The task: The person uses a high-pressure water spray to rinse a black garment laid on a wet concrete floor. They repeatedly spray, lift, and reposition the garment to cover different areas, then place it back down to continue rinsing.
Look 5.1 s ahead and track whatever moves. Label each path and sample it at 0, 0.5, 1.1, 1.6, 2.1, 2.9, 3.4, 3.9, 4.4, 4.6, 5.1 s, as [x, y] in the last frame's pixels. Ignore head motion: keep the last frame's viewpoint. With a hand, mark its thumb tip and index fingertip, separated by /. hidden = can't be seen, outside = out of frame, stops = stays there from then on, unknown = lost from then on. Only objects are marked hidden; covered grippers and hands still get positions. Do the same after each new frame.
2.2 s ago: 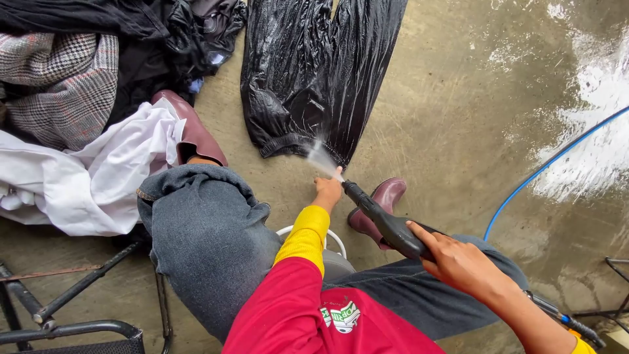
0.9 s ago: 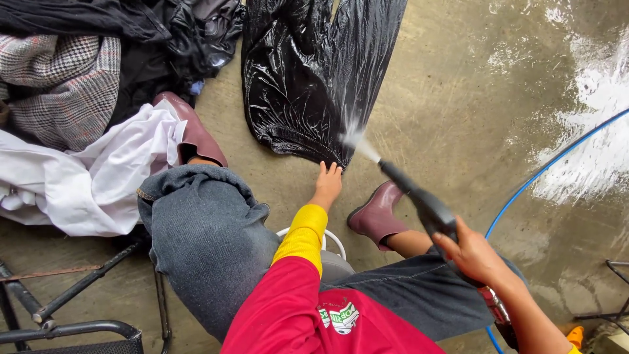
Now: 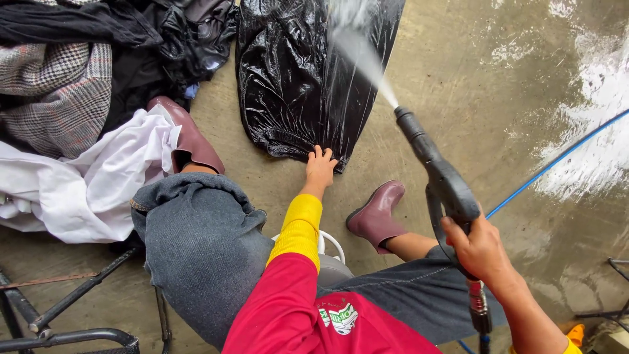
black trousers: [313, 79] [316, 76] [314, 73] [313, 82] [313, 88] [311, 93] [308, 100] [303, 105] [311, 109] stops
black pressure washer spray gun: [447, 185] [413, 195] [413, 182] [360, 207] [344, 224] [404, 206] [433, 210] [458, 183] [466, 186] [420, 211] [416, 213]
left hand: [328, 175]/[333, 164] [314, 148]/[314, 144] [310, 174]/[306, 154] [319, 203]/[314, 179] [316, 207]/[315, 188] [316, 187]/[314, 190] [328, 188]/[344, 174] [337, 187]/[339, 186] [352, 223]/[352, 212] [327, 210]/[332, 191] [325, 201]/[330, 197]
right hand: [444, 220]/[458, 228] [413, 224]/[426, 220] [409, 220]/[424, 219] [370, 242]/[377, 209] [351, 259]/[355, 224] [401, 242]/[418, 240] [435, 240]/[445, 251] [457, 211]/[463, 222] [463, 217]/[474, 213] [422, 237]/[436, 221] [417, 240]/[430, 222]

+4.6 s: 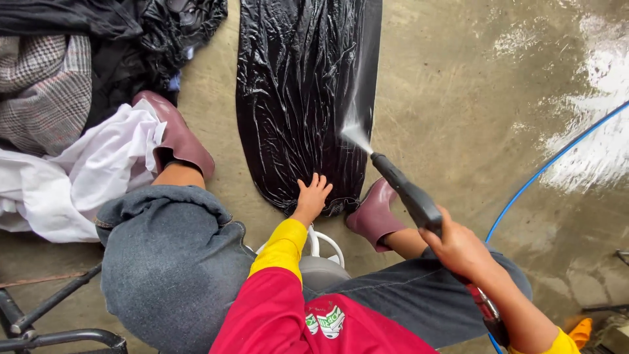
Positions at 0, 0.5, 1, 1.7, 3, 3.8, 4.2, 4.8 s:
black pressure washer spray gun: [417, 204] [413, 205] [409, 208] [389, 194] [376, 187] [437, 158] [461, 139] [435, 177]
left hand: [324, 206]/[330, 186] [322, 196]/[328, 192] [325, 109]/[324, 103] [266, 210]/[267, 185] [277, 171]/[281, 166] [314, 154]/[317, 156] [326, 202]/[329, 200] [330, 208]/[331, 205]
right hand: [419, 231]/[434, 213] [414, 234]/[427, 215] [410, 235]/[426, 225] [382, 229]/[401, 218] [373, 216]/[397, 213] [437, 187]/[448, 189] [456, 174]/[464, 191] [423, 213]/[445, 215]

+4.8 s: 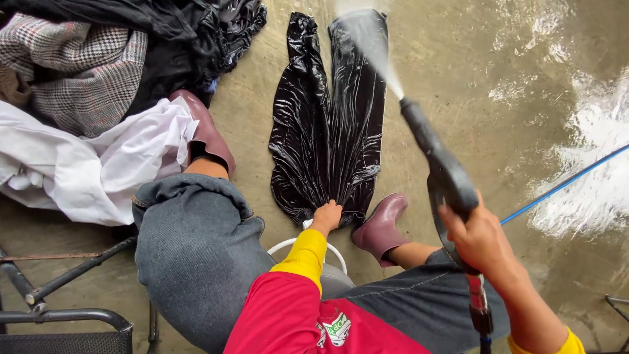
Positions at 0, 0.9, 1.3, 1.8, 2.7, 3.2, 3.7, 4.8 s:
black pressure washer spray gun: [450, 179] [383, 195] [385, 200] [394, 191] [386, 171] [386, 173] [424, 165] [473, 167]
left hand: [336, 215]/[338, 213] [320, 191]/[323, 192] [318, 193]/[322, 192] [320, 190]/[322, 192] [319, 191]/[321, 192] [321, 189]/[321, 191] [316, 191]/[320, 191] [265, 115]/[266, 110]
right hand: [439, 210]/[457, 215] [387, 225]/[397, 201] [388, 227]/[399, 210] [395, 215]/[413, 214] [384, 199]/[403, 195] [384, 201]/[397, 187] [418, 194]/[426, 210] [466, 172]/[473, 169]

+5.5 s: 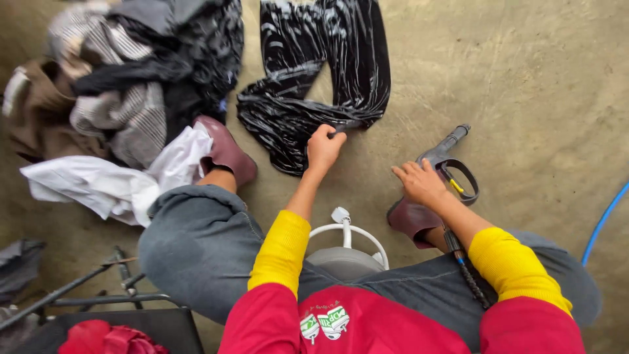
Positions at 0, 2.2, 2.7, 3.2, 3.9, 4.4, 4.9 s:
black trousers: [319, 93] outside [315, 120] stops
black pressure washer spray gun: [440, 159] [461, 225] [426, 162] [422, 154] [356, 234] [380, 244] [412, 213]
right hand: [401, 189]/[394, 167] outside [397, 192]/[408, 173] [417, 189]/[430, 154] [386, 260]/[367, 224] [413, 279]/[397, 238] [426, 252]/[431, 220]

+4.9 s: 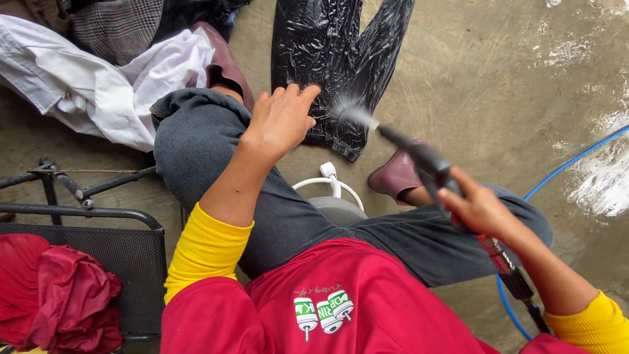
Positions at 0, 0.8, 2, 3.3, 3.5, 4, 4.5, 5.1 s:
black trousers: [332, 69] [332, 69] [332, 69] [332, 69] [332, 69] [332, 69] [328, 54] [344, 63]
black pressure washer spray gun: [430, 164] [452, 150] [414, 135] [399, 123] [431, 109] [473, 124] [495, 110] [523, 72]
left hand: [311, 122]/[313, 93] [309, 122]/[313, 94] [309, 123]/[310, 94] [305, 125]/[305, 95] [306, 126]/[306, 96] [346, 123]/[345, 120] [341, 149]/[354, 141] [373, 198]/[383, 194]
right hand: [437, 199]/[440, 175] [463, 180]/[464, 163] [417, 173]/[426, 147] [403, 157]/[412, 129] [428, 141]/[434, 122] [471, 154]/[478, 149] [491, 148]/[490, 152] [510, 118]/[509, 117]

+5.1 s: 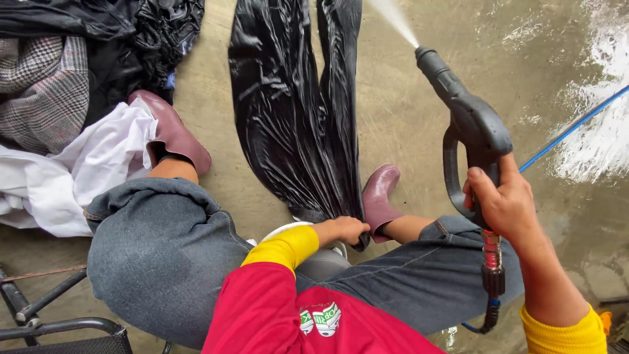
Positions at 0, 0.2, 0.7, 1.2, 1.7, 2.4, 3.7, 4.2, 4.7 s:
black trousers: [300, 113] [300, 115] [297, 108] [293, 114] [291, 117] [284, 116] [284, 111] [289, 106] [296, 105]
black pressure washer spray gun: [477, 128] [433, 170] [441, 147] [442, 150] [420, 172] [405, 154] [430, 132] [450, 140] [454, 153]
left hand: [354, 238]/[364, 231] [353, 227]/[354, 211] [311, 185]/[317, 173] [311, 185]/[318, 171] [308, 179]/[312, 171] [305, 178]/[312, 172] [312, 177]/[331, 165] [318, 152]/[331, 138] [302, 145]/[304, 145]
right hand: [472, 174]/[471, 169] [445, 201]/[446, 179] [446, 188]/[448, 178] [448, 191]/[449, 181] [417, 213]/[430, 190] [406, 196]/[417, 186] [438, 166]/[440, 163] [453, 176]/[456, 178] [458, 188]/[461, 188]

